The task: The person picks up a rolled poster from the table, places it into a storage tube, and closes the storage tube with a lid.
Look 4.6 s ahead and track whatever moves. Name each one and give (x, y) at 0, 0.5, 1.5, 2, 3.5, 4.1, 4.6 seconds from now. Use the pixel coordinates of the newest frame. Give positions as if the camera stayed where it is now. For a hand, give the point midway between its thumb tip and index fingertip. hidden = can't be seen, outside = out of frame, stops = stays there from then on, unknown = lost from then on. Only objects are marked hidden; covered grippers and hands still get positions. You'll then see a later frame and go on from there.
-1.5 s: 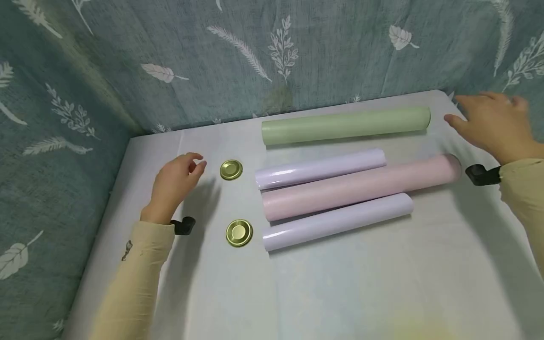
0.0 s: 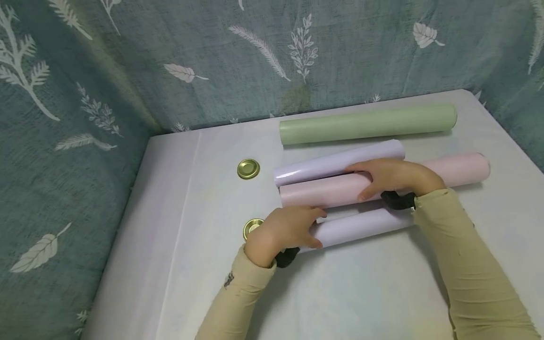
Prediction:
lavender rolled poster: (354, 228) (351, 214) (331, 204) (317, 202) (259, 190) (252, 186) (234, 185)
pink storage tube: (385, 182) (385, 179) (391, 174) (392, 173) (407, 169) (415, 167) (417, 169)
left hand: (315, 231) (309, 220) (271, 202) (256, 189) (205, 167) (201, 167) (182, 169)
right hand: (343, 184) (341, 180) (344, 175) (346, 176) (360, 167) (368, 164) (370, 167)

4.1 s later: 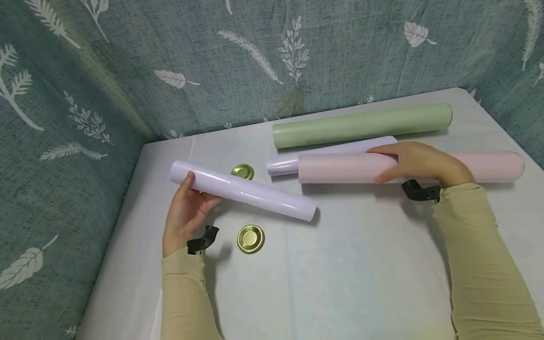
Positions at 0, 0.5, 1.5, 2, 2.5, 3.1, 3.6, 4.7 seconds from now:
lavender rolled poster: (244, 191) (226, 190) (219, 187) (223, 186) (227, 186) (231, 185) (237, 186) (246, 187)
pink storage tube: (411, 167) (412, 170) (403, 175) (400, 177) stops
left hand: (192, 173) (173, 176) (166, 178) (171, 177) (177, 177) (173, 175) (174, 176) (181, 177)
right hand: (362, 166) (364, 169) (357, 176) (353, 178) stops

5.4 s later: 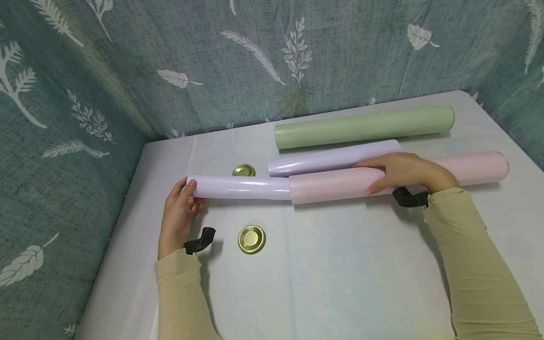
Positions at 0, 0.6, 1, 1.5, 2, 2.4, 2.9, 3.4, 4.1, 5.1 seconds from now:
lavender rolled poster: (256, 188) (263, 188) (267, 188) (274, 188) (279, 189) (282, 190) (280, 191) stops
left hand: (189, 179) (196, 180) (201, 180) (209, 183) (216, 187) (222, 188) (228, 189) (234, 191) (242, 188) (247, 185)

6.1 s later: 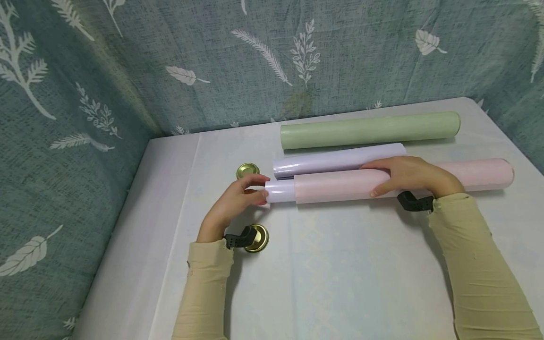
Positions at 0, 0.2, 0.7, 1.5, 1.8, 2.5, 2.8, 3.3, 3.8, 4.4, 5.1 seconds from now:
left hand: (261, 187) (264, 187) (268, 188) (275, 188) (274, 188) (284, 189) (286, 190) (291, 191) (293, 194) (272, 200) (271, 202)

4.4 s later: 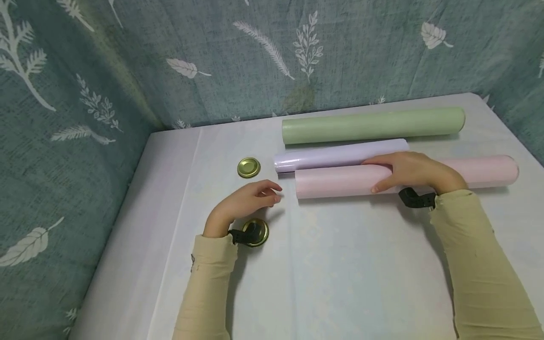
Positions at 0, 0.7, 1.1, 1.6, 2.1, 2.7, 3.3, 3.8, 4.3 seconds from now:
round gold metal lid: (255, 232) (259, 230) (268, 215) (270, 202) (273, 202) (277, 199) (277, 193) (278, 187) (276, 185)
left hand: (273, 195) (272, 198) (272, 186) (266, 178) (272, 192) (274, 201) (275, 193) (277, 182) (274, 184)

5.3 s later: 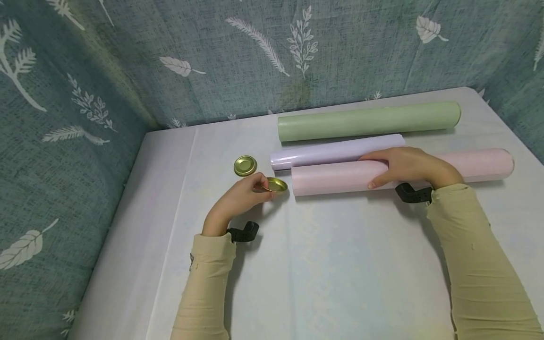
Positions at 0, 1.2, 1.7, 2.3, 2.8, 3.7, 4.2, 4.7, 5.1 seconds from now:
pink storage tube: (403, 172) hidden (403, 172) (403, 172) (402, 171) (396, 173) (394, 172) stops
left hand: (265, 192) (270, 195) (273, 190) (273, 179) (271, 181) (273, 179) (276, 180) stops

